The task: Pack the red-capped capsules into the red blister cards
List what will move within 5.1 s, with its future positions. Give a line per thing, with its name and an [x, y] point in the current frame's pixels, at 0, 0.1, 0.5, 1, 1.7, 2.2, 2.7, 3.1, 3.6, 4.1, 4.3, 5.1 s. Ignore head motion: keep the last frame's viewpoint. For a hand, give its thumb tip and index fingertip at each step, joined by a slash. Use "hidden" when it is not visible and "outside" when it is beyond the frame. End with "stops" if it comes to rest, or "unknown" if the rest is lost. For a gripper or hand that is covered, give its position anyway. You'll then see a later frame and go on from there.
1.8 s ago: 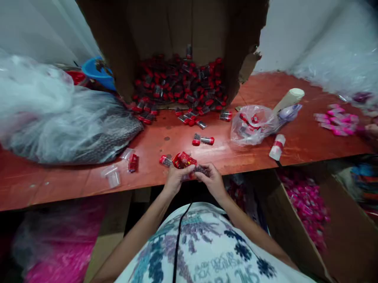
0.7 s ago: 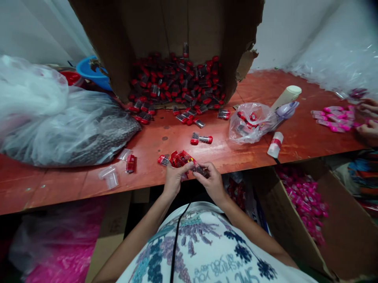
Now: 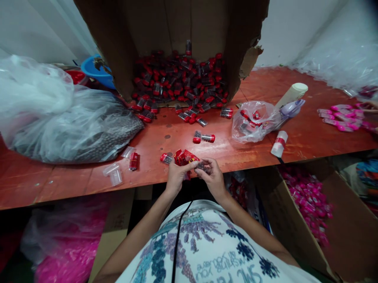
stack of red printed sleeves: [181, 158] [181, 158] [181, 159] [177, 160] [183, 162] [168, 166] [154, 171] [157, 170] [150, 171] [167, 165] stops
red-capped capsule: [201, 164] [200, 164] [199, 166] [196, 161] [214, 153] [221, 153] stops
red-capped capsule: [166, 158] [166, 158] [166, 158] [166, 158] [166, 158] [166, 158] [166, 158] [166, 158] [171, 161] [197, 164] [196, 164] [194, 167]
left hand: [198, 163]/[192, 160] [198, 163]/[192, 160] [196, 163]/[187, 154] [194, 164]/[188, 156] [193, 164]/[189, 155] [181, 166]/[178, 162] [165, 169]/[162, 164] [166, 170]/[166, 164] [161, 171]/[159, 169] [173, 161]/[172, 161] [177, 159]/[175, 159] [181, 161]/[178, 161]
right hand: [198, 171]/[202, 161] [198, 171]/[202, 160] [195, 172]/[197, 164] [198, 170]/[198, 158] [217, 158]/[218, 151] [186, 169]/[183, 164] [176, 163]/[173, 157] [171, 165]/[169, 162] [174, 169]/[165, 165] [192, 170]/[193, 159] [191, 170]/[193, 160] [191, 170]/[191, 163]

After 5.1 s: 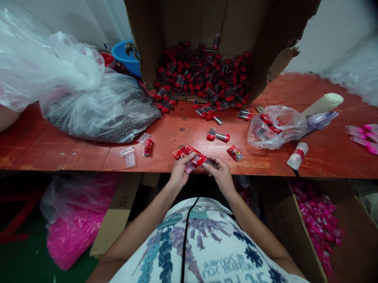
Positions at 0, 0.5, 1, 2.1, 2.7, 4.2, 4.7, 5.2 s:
stack of red printed sleeves: [183, 154] [184, 154] [185, 156] [184, 154] [192, 156] [171, 110] hidden hidden
red-capped capsule: [206, 162] [207, 163] [206, 161] [201, 161] [206, 157] [225, 153] stops
heap of red-capped capsules: [203, 79] [203, 79] [203, 79] [203, 79] [203, 79] [203, 79] [194, 77] [195, 79]
left hand: [195, 154]/[192, 153] [198, 156]/[194, 154] [203, 163]/[199, 157] [201, 161]/[198, 158] [204, 158]/[203, 157] [172, 107]/[173, 105] unknown
right hand: [205, 165]/[205, 157] [206, 166]/[207, 157] [204, 164]/[207, 159] [203, 169]/[204, 156] [212, 162]/[212, 154] [224, 86]/[233, 79] [229, 71]/[239, 66] [211, 77]/[216, 70]

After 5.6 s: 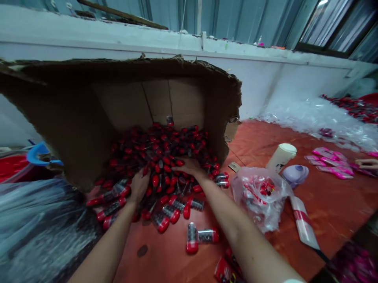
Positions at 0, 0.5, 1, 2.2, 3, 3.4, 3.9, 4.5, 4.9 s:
red-capped capsule: [224, 272] [224, 272] [224, 272] [251, 276] [255, 278] stops
red-capped capsule: [192, 237] [192, 237] [192, 237] [192, 237] [203, 263] outside outside outside outside
heap of red-capped capsules: [164, 177] [165, 202] [176, 218] [175, 225] stops
left hand: [150, 167]/[151, 165] [149, 191]/[151, 186] [148, 207]/[151, 204] outside outside outside outside outside outside
right hand: [173, 168]/[175, 157] [174, 190]/[176, 175] [200, 193]/[196, 180] outside outside outside outside outside outside

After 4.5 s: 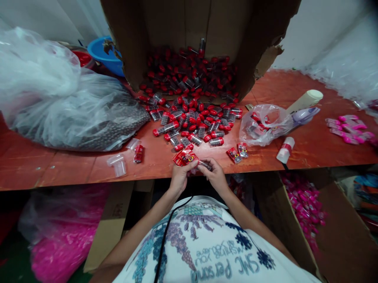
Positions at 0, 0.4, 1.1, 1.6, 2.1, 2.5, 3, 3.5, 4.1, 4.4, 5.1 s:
stack of red printed sleeves: [181, 159] [181, 159] [182, 159] [181, 159] [184, 159] [190, 163] [190, 163] [201, 159] [199, 163] [200, 164] [197, 162]
red-capped capsule: [202, 164] [201, 164] [199, 166] [199, 165] [198, 163] [213, 156] [222, 158] [220, 161] [216, 163] [216, 165] [232, 158]
left hand: [197, 163]/[193, 161] [198, 163]/[194, 161] [196, 163]/[194, 160] [198, 163]/[196, 161] [199, 165]/[196, 161] [200, 167]/[197, 159] [201, 166]/[196, 162] [214, 166]/[211, 161] [212, 167]/[209, 163] [212, 168]/[210, 163] [208, 165]/[205, 164]
right hand: [200, 167]/[201, 161] [203, 165]/[203, 161] [202, 170]/[200, 161] [201, 169]/[200, 160] [200, 170]/[200, 156] [217, 163]/[218, 155] [229, 162]/[229, 156] [230, 162]/[231, 156] [230, 163]/[228, 158] [229, 163]/[226, 162] [212, 170]/[213, 160]

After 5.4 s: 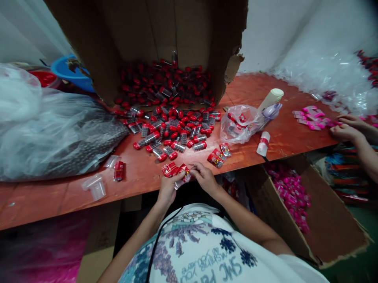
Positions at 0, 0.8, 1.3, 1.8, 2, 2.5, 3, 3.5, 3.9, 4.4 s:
stack of red printed sleeves: [172, 170] [164, 166] [163, 166] [162, 166] [165, 166] [167, 165] [168, 165] [164, 163] [167, 164] [169, 165]
red-capped capsule: [200, 146] [191, 163] [191, 169] [187, 171] [185, 172] [187, 170] stops
left hand: [186, 171]/[182, 167] [173, 163]/[171, 161] [174, 164]/[170, 161] [177, 166]/[174, 162] [184, 170]/[179, 167] [185, 171]/[181, 166] [186, 169]/[182, 166] [179, 165]/[176, 160] [184, 167]/[179, 163] [188, 171]/[183, 167]
right hand: [192, 170]/[189, 164] [193, 169]/[188, 158] [192, 176]/[190, 164] [191, 179]/[187, 168] [191, 179]/[189, 168] [194, 177]/[191, 168] [193, 175]/[191, 167] [192, 176]/[188, 165] stops

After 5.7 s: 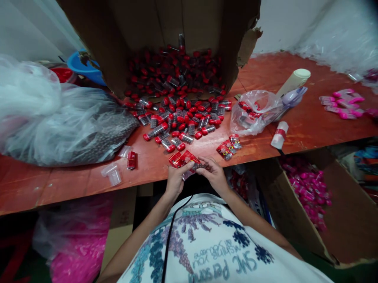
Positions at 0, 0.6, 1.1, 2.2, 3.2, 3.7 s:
stack of red printed sleeves: [177, 160] [188, 164] [178, 162] [167, 159] [169, 161] [172, 161]
red-capped capsule: [195, 161] [232, 142] [234, 145] stops
red-capped capsule: hidden hidden hidden [195, 152] [192, 165] [190, 163]
left hand: [194, 164]/[191, 160] [196, 164]/[194, 158] [189, 162]/[186, 158] [175, 156]/[174, 155] [182, 156]/[179, 157] [190, 164]/[186, 160]
right hand: [198, 170]/[199, 159] [232, 148]/[235, 141] [196, 163]/[191, 157] [196, 157]/[193, 149] [194, 171]/[193, 162] [196, 169]/[196, 162]

